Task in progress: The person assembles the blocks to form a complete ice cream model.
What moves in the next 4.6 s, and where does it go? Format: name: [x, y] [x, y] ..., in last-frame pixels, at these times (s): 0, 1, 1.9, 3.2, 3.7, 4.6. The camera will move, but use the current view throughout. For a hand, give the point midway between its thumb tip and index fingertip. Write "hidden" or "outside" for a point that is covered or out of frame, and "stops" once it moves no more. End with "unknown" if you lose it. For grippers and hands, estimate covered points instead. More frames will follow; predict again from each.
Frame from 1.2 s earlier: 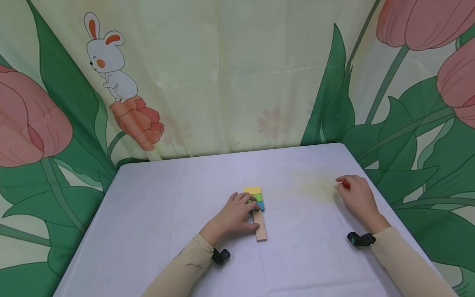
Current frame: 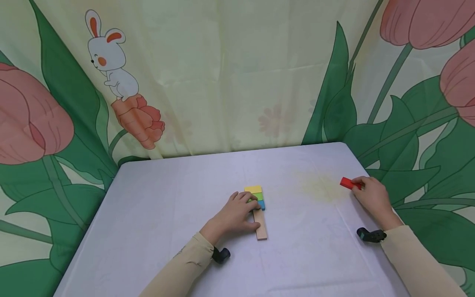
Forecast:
red block: [349, 184] [329, 181] [301, 178] [272, 178] [261, 179] [251, 180]
right hand: [358, 187] [338, 183] [308, 178] [277, 179] [266, 179] [257, 180]

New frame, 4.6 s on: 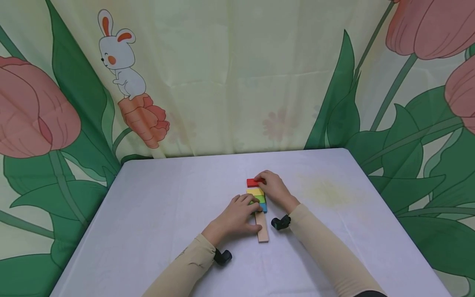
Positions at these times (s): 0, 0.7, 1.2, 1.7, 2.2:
left hand: [264, 220] [254, 194] [249, 181] stops
right hand: [259, 182] [268, 177] [268, 178] [267, 181] [267, 183]

